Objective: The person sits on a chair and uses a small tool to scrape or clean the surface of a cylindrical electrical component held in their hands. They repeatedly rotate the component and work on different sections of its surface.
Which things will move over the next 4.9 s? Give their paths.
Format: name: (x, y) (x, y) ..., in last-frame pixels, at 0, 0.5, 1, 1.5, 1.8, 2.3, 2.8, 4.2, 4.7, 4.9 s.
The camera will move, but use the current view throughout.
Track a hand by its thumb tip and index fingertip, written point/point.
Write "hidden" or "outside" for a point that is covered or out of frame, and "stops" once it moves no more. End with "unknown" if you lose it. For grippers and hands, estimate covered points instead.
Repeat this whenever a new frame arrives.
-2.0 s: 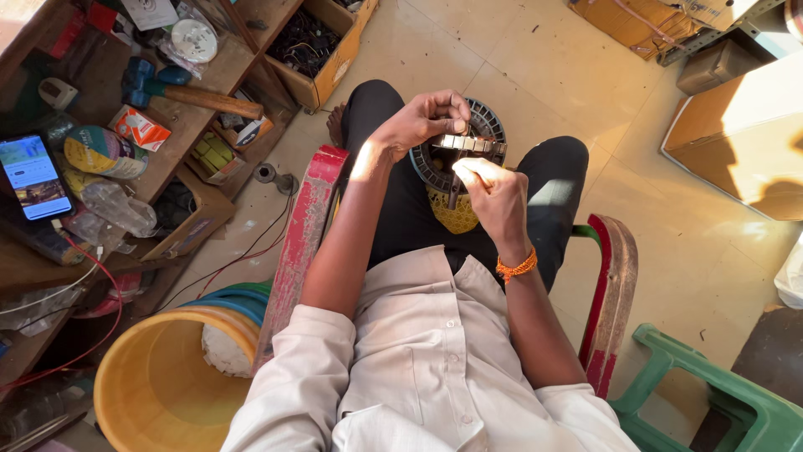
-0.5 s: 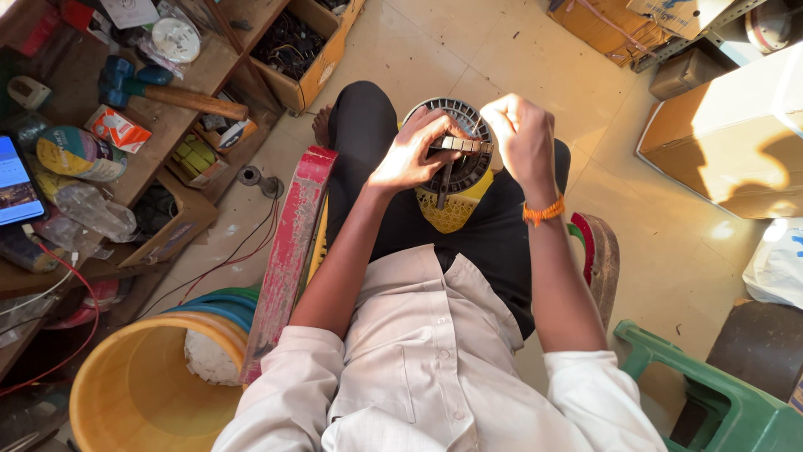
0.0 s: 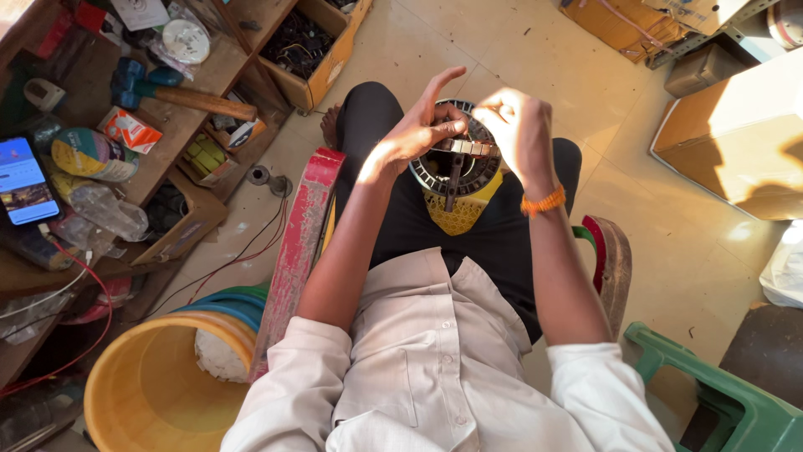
thin copper wire: (472, 118) (458, 157) (491, 160) (473, 125) (468, 126) (459, 158) (480, 175) (455, 158) (486, 168) (487, 144)
left hand: (467, 126)/(462, 72) (465, 129)/(472, 118) (472, 158)/(470, 137) (462, 137)/(452, 83) (461, 124)/(455, 76) (461, 132)/(462, 125) (469, 160)/(467, 140) (457, 129)/(461, 119) (464, 159)/(460, 135) (463, 159)/(459, 135)
right hand: (478, 111)/(483, 105) (458, 176)/(457, 176) (510, 167)/(512, 165) (481, 115)/(483, 115) (478, 116)/(482, 114) (451, 173)/(454, 177) (490, 184)/(491, 182) (456, 162)/(461, 171) (495, 177)/(495, 174) (500, 146)/(501, 144)

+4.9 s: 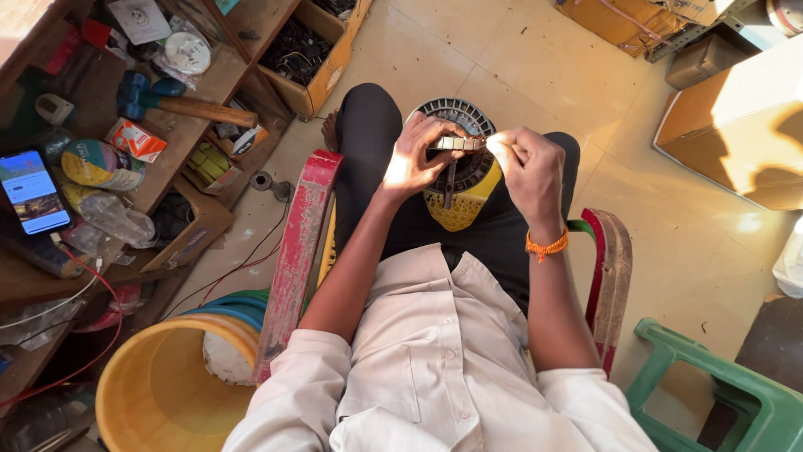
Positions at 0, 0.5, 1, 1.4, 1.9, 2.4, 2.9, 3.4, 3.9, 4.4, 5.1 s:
thin copper wire: (484, 141) (463, 118) (453, 141) (460, 180) (476, 141) (462, 115) (454, 142) (476, 177) (475, 138) (460, 122) (453, 162)
left hand: (461, 157)/(456, 133) (454, 124)/(428, 77) (457, 124)/(460, 118) (461, 163)/(459, 137) (459, 156)/(463, 135) (455, 118)/(435, 75) (458, 127)/(461, 109) (461, 164)/(459, 132) (465, 157)/(458, 136) (455, 124)/(444, 74) (457, 132)/(457, 128)
right hand: (497, 142)/(498, 140) (468, 112)/(467, 109) (460, 148)/(470, 147) (459, 182)/(473, 189) (484, 140)/(490, 140) (464, 108)/(470, 106) (463, 151)/(471, 147) (479, 180)/(487, 189) (489, 135)/(488, 136) (467, 111)/(469, 108) (451, 175)/(456, 181)

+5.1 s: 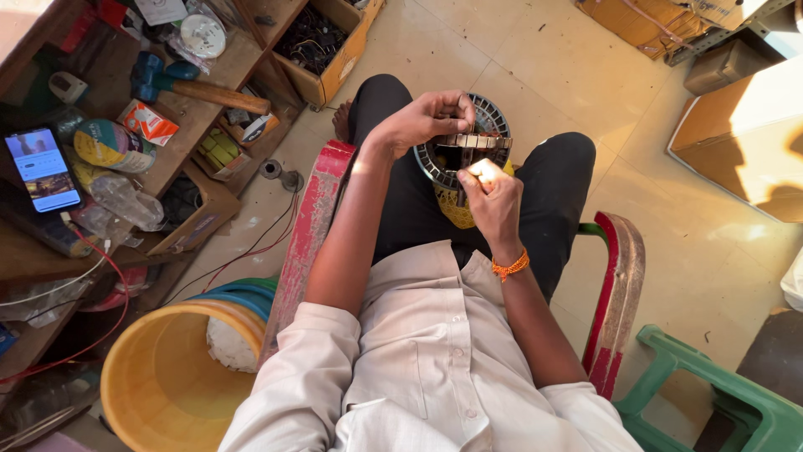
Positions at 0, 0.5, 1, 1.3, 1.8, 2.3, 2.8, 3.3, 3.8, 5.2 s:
thin copper wire: (465, 158) (492, 173) (493, 129) (478, 113) (467, 141) (475, 181) (503, 130) (486, 112) (471, 142) (476, 106)
left hand: (472, 128)/(472, 124) (473, 154)/(477, 131) (473, 152)/(475, 130) (462, 116)/(454, 75) (474, 123)/(477, 119) (473, 155)/(477, 132) (475, 150)/(475, 129) (474, 114)/(466, 80) (480, 124)/(481, 119) (465, 117)/(439, 65)
right hand: (463, 171)/(468, 178) (499, 180)/(494, 173) (505, 121)/(507, 121) (482, 104)/(485, 101) (472, 149)/(478, 152) (480, 188)/(486, 187) (511, 126)/(514, 124) (485, 109)/(494, 104) (473, 151)/(481, 153) (482, 100)/(485, 101)

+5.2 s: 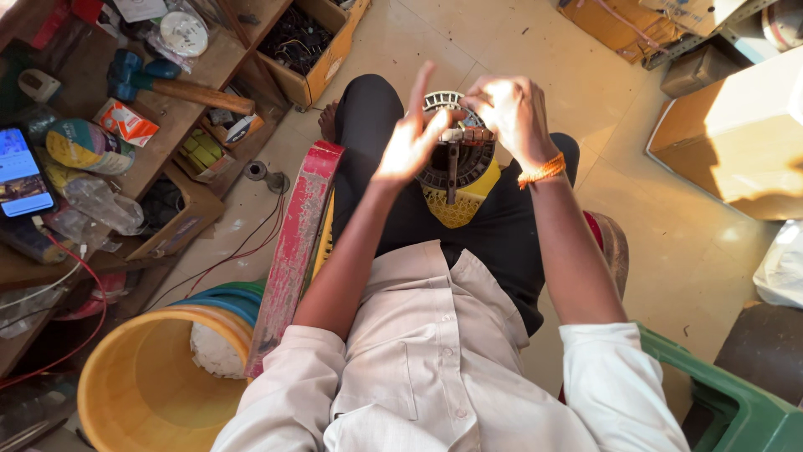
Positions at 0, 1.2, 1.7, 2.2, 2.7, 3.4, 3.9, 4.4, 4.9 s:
thin copper wire: (463, 107) (490, 170) (477, 133) (459, 118) (456, 156) (456, 179) (478, 149) (483, 123) (459, 101)
left hand: (452, 118)/(426, 66) (467, 155)/(463, 132) (466, 156)/(465, 136) (454, 122)/(442, 77) (456, 129)/(461, 124) (456, 156)/(451, 123) (464, 153)/(463, 135) (463, 147)/(461, 130) (458, 155)/(462, 132)
right hand: (469, 101)/(472, 102) (498, 175)/(500, 176) (485, 126)/(488, 132) (461, 106)/(465, 106) (459, 162)/(463, 165) (459, 186)/(460, 187) (486, 150)/(486, 153) (490, 115)/(492, 117) (459, 85)/(460, 90)

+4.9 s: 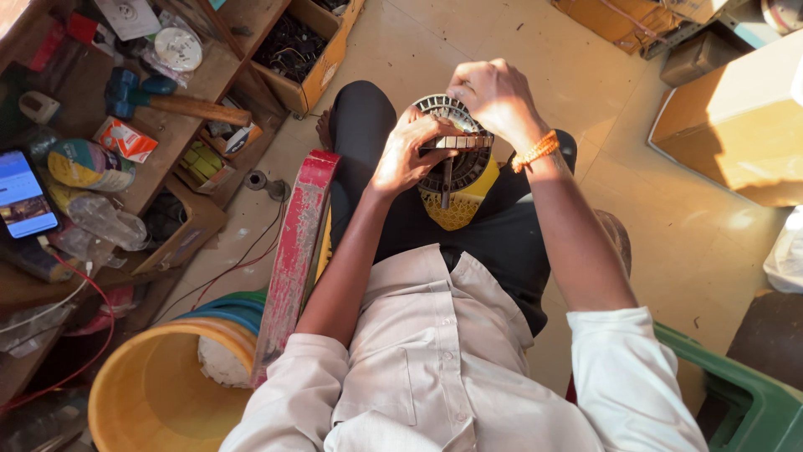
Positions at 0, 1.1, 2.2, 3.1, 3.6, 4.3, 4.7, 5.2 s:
thin copper wire: (454, 103) (458, 136) (494, 139) (457, 173) (447, 165) (445, 168) (457, 183) (484, 165)
left hand: (455, 157)/(458, 134) (445, 133)/(460, 93) (478, 125)/(484, 89) (468, 123)/(471, 104) (439, 149)/(437, 130) (440, 161)/(435, 131) (453, 159)/(440, 135) (462, 157)/(455, 137)
right hand: (453, 87)/(455, 92) (463, 139)/(468, 143) (498, 142)/(502, 141) (455, 190)/(455, 190) (437, 186)/(443, 185) (435, 189)/(440, 188) (464, 191)/(463, 187) (500, 173)/(497, 166)

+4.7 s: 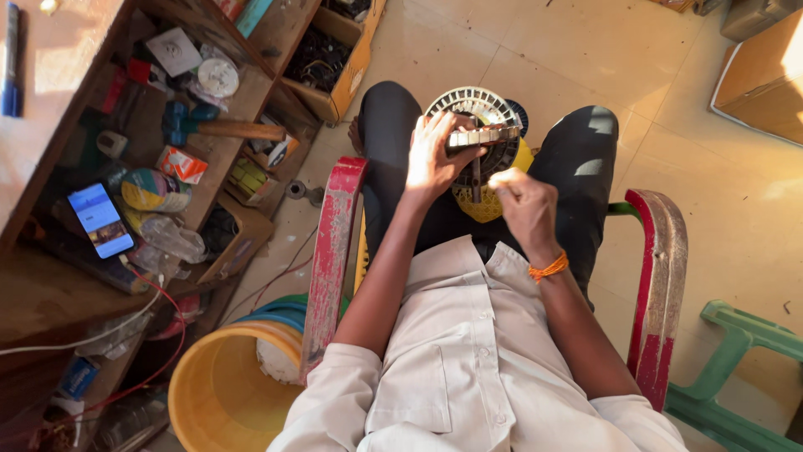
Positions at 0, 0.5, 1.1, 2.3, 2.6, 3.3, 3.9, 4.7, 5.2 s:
thin copper wire: (489, 176) (514, 155) (499, 128) (479, 149) (484, 174) (501, 115) (474, 132) (511, 140) (486, 107)
left hand: (483, 151)/(468, 129) (491, 149)/(482, 129) (488, 152)/(480, 130) (476, 129)/(481, 113) (474, 160)/(468, 123) (486, 148)/(477, 130) (479, 118)/(485, 110) (485, 150)/(482, 129) (471, 105)/(457, 75)
right hand: (497, 183)/(496, 178) (533, 161)/(528, 155) (511, 124)/(515, 121) (478, 156)/(482, 158) (489, 181)/(490, 180) (513, 107)/(511, 107) (481, 131)/(488, 126) (523, 142)/(529, 139) (488, 100)/(492, 98)

